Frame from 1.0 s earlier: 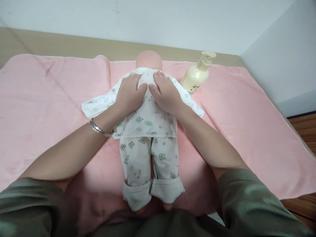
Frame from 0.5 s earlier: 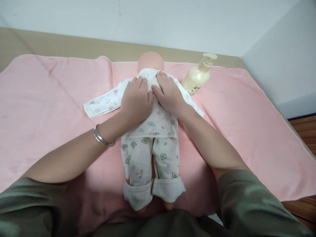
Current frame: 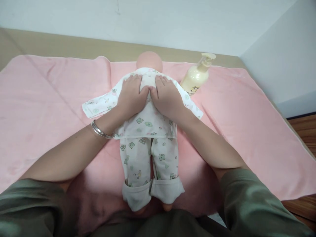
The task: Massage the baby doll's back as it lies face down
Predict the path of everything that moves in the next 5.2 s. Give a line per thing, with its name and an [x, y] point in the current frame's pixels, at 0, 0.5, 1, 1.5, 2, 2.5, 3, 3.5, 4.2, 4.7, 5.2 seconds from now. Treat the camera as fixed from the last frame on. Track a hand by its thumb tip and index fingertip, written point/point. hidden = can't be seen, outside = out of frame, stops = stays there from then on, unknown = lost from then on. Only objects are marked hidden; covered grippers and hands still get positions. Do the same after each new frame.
left hand: [146, 85]/[149, 81] [147, 91]/[147, 81] [144, 83]/[147, 85] [145, 83]/[148, 79] [146, 87]/[147, 76] [145, 84]/[145, 76] [148, 89]/[146, 80] [143, 83]/[144, 83] [145, 87]/[146, 84] [143, 87]/[143, 88] [148, 89]/[149, 87]
right hand: [150, 87]/[154, 76] [152, 84]/[155, 73] [147, 95]/[149, 81] [148, 86]/[151, 74] [152, 84]/[153, 73] [152, 86]/[154, 75] [152, 84]/[152, 74] [148, 93]/[154, 80] [151, 88]/[156, 75] [149, 93]/[155, 79] [152, 87]/[158, 73]

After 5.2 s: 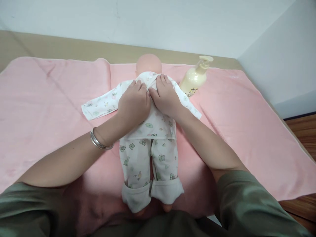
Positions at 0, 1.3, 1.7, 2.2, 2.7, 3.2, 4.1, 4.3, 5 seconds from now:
left hand: [148, 91]/[149, 88] [146, 89]/[146, 90] [144, 86]/[144, 84] [145, 86]/[145, 83] [143, 85]/[144, 84] [147, 91]/[148, 82] [144, 88]/[145, 79] stops

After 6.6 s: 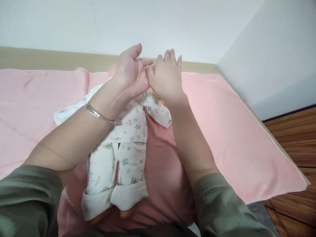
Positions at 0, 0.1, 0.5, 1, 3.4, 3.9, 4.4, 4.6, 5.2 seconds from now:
left hand: [143, 44]/[164, 47] [143, 44]/[165, 47] [142, 43]/[158, 48] [139, 45]/[152, 57] unknown

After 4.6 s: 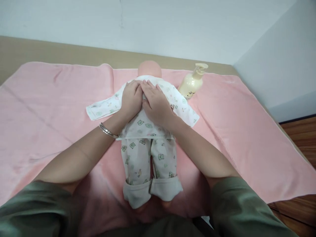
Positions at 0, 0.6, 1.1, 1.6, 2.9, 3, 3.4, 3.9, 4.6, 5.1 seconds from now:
left hand: [140, 83]/[147, 87] [140, 90]/[144, 85] [139, 90]/[144, 84] [135, 86]/[140, 84] [145, 87]/[146, 85] [142, 82]/[146, 89] [145, 92]/[145, 86] [142, 87]/[142, 83] [146, 93]/[148, 86] [148, 92]/[147, 86]
right hand: [145, 98]/[140, 82] [146, 98]/[150, 84] [149, 93]/[153, 80] [146, 97]/[143, 85] [150, 94]/[150, 82] [147, 99]/[148, 86] [149, 92]/[152, 80] [148, 97]/[154, 83] [150, 94]/[155, 83] [150, 91]/[155, 79]

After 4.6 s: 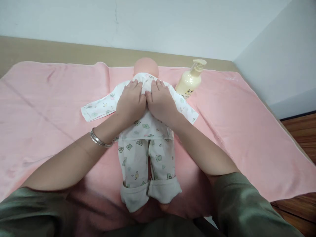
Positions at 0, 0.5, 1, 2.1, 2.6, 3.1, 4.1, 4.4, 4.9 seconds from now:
right hand: [147, 92]/[152, 81] [147, 89]/[152, 76] [144, 101]/[144, 85] [145, 96]/[148, 82] [149, 89]/[151, 77] [146, 91]/[148, 80] [148, 89]/[151, 77] stops

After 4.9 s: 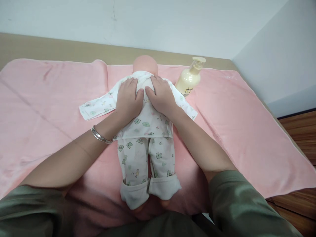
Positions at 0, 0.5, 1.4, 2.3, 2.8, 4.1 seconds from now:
left hand: [142, 88]/[141, 79] [140, 82]/[141, 83] [138, 85]/[140, 80] [140, 86]/[140, 79] [138, 85]/[141, 82] [144, 92]/[144, 88]
right hand: [148, 87]/[151, 75] [142, 102]/[142, 88] [144, 89]/[151, 75] [143, 90]/[150, 76] [143, 95]/[149, 81] [147, 88]/[150, 77]

